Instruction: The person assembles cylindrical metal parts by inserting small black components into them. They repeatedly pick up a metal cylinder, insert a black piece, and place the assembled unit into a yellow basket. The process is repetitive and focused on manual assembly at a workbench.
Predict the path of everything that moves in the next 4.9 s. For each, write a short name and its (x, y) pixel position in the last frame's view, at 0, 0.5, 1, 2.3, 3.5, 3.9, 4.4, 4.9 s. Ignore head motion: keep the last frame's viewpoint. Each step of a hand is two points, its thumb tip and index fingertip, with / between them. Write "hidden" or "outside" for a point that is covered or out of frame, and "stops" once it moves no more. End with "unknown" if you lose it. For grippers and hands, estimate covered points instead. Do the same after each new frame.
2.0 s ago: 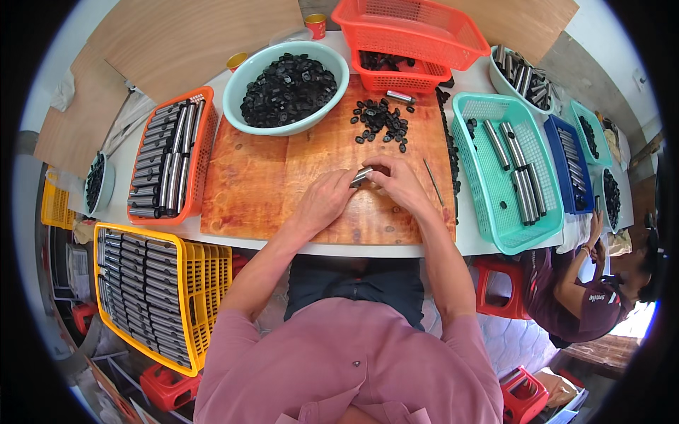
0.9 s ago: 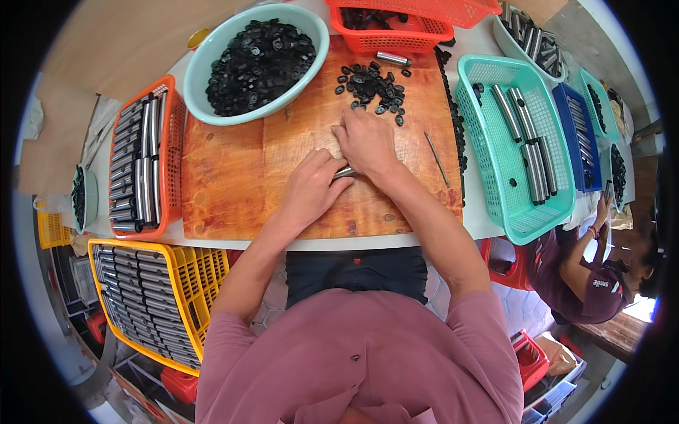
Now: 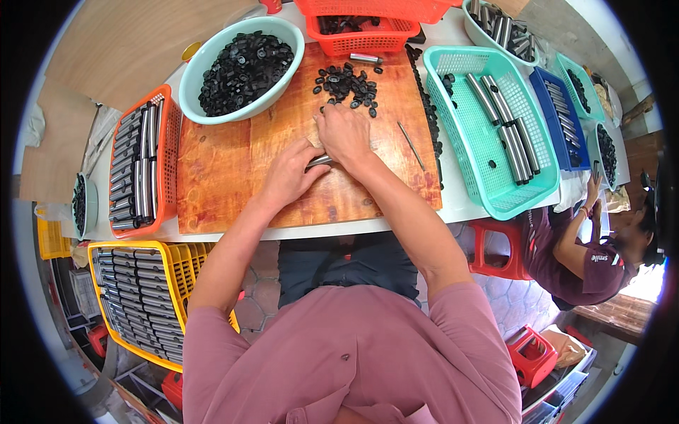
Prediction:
steel cylinder with black end: (313, 163) (313, 169) (302, 189) (145, 185) (138, 193) stops
left hand: (325, 168)/(321, 155) (326, 173)/(322, 158) (297, 169)/(311, 170) (160, 181)/(143, 168) (147, 211)/(137, 197) (203, 226)/(199, 217) (276, 225)/(275, 212) (150, 128)/(151, 115)
right hand: (319, 118)/(328, 116) (320, 116)/(329, 118) (346, 94)/(344, 106) (355, 103)/(362, 121) (356, 105)/(365, 124) (351, 105)/(362, 122) (350, 104)/(358, 121) (347, 106)/(356, 123)

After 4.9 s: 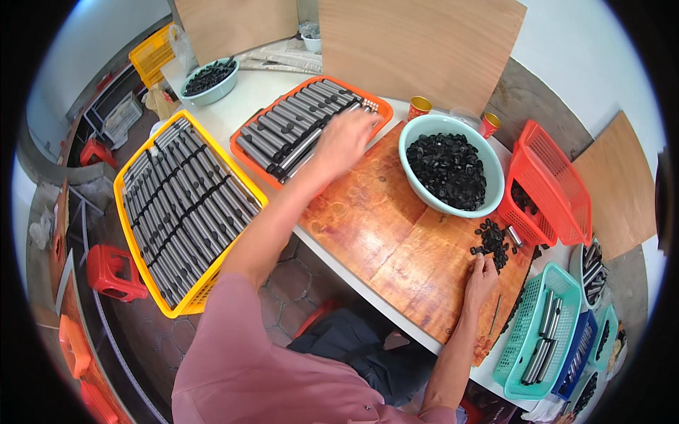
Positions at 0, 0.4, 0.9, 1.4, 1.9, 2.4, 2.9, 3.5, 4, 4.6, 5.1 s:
left hand: (368, 128)/(377, 120) (369, 112)/(362, 114) (352, 96)/(357, 88) (344, 108)/(355, 105) (356, 124)/(357, 107) (325, 107)/(331, 97) (346, 118)/(348, 100) (342, 117)/(354, 104) (343, 115)/(353, 100) stops

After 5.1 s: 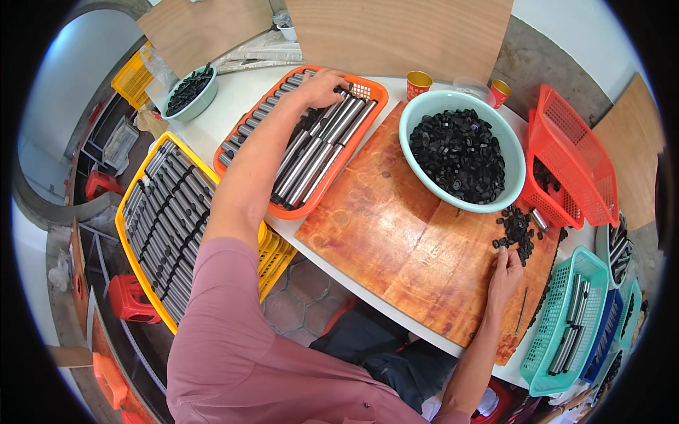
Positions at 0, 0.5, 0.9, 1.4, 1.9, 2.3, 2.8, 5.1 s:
left hand: (339, 100)/(345, 88) (343, 100)/(345, 87) (345, 99)/(343, 84) (342, 98)/(345, 90) (327, 86)/(331, 75) (312, 79)/(315, 65) (457, 276)/(467, 251) (504, 259)/(510, 245)
right hand: (504, 246)/(499, 262) (504, 246)/(499, 262) (504, 247)/(498, 263) (504, 247)/(498, 262) (503, 247)/(498, 262) (501, 243)/(495, 257) (501, 242)/(496, 251) (492, 282)/(483, 275)

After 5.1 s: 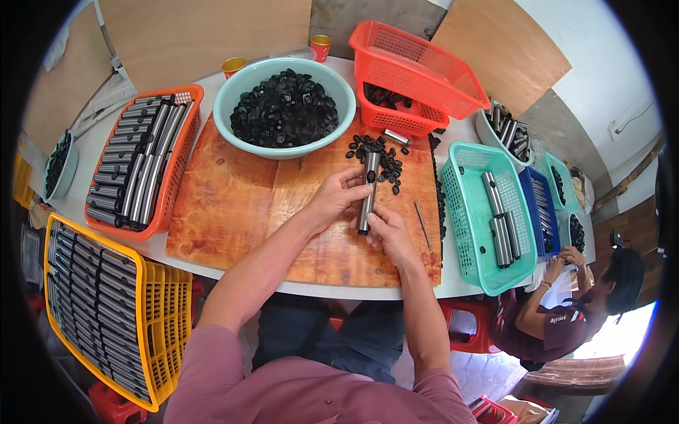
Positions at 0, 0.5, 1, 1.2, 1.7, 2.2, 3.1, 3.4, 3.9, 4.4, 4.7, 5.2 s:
steel cylinder with black end: (368, 193) (369, 193) (354, 182) (344, 179) (335, 178) (344, 180) (341, 181) (342, 182) (345, 184) (348, 187) (349, 189) (343, 194)
small black oval button: hidden hidden hidden hidden hidden hidden hidden (360, 190) (360, 187) (356, 173) (357, 174) hidden
left hand: (369, 185)/(373, 171) (365, 183)/(372, 174) (350, 167)/(361, 164) (341, 164)/(351, 161) (333, 157)/(344, 164) (339, 169)/(351, 159) (337, 164)/(347, 164) (336, 161)/(348, 166) (341, 165)/(353, 166) (346, 170)/(359, 163) (350, 170)/(364, 166) (345, 168)/(362, 178)
right hand: (369, 212)/(357, 211) (370, 212)/(360, 206) (364, 218)/(356, 212) (374, 213)/(369, 209) (356, 181)/(356, 175) (360, 185)/(360, 178) (363, 180)/(360, 177) (366, 188)/(367, 179) (364, 193)/(363, 179) (357, 182)/(361, 168) (359, 181)/(362, 169) (367, 178)/(372, 162)

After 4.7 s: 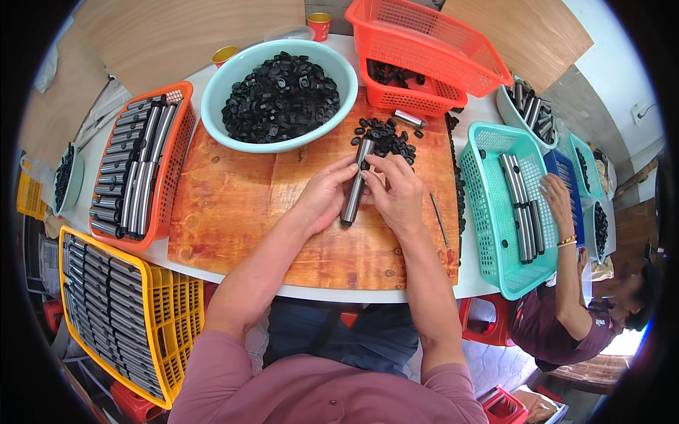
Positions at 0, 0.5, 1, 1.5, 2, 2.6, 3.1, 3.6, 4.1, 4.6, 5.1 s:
steel cylinder with black end: (356, 182) (350, 188) (353, 202) (365, 200) (368, 196) (356, 193) (335, 209) (341, 212) (346, 215) (356, 223) (358, 211)
left hand: (357, 161)/(373, 155) (351, 159)/(372, 169) (366, 171)/(373, 188) (381, 168)/(383, 192) (385, 169)/(387, 193) (362, 193)/(365, 180) (339, 220)/(343, 201) (351, 220)/(349, 205) (356, 224)/(353, 211) (358, 231)/(353, 221) (363, 221)/(357, 206)
right hand: (367, 173)/(371, 159) (377, 169)/(382, 151) (378, 162)/(377, 153) (396, 160)/(398, 145) (402, 155)/(404, 143) (383, 163)/(376, 158) (365, 204)/(361, 194) (372, 210)/(369, 194) (352, 168)/(360, 167) (361, 174)/(369, 173) (367, 167)/(374, 168)

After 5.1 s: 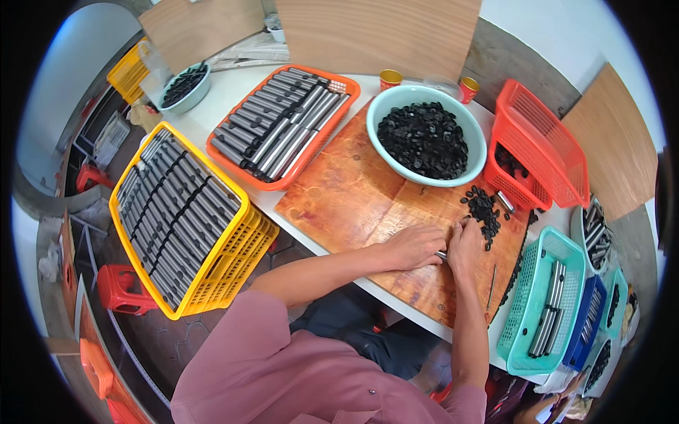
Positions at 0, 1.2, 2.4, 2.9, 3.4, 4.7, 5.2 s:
steel cylinder with black end: (437, 253) (428, 242) (426, 254) (421, 255) (424, 262) (436, 256) (428, 253)
left hand: (439, 262)/(440, 249) (439, 226)/(441, 230) (442, 234)/(445, 248) (437, 238)/(440, 249) (435, 257)/(439, 257) (434, 264)/(445, 252) (435, 262)/(441, 251)
right hand: (458, 224)/(462, 227) (466, 232)/(463, 234) (459, 230)/(456, 232) (462, 230)/(458, 233) (470, 231)/(458, 237) (453, 257)/(453, 252) (455, 221)/(457, 226)

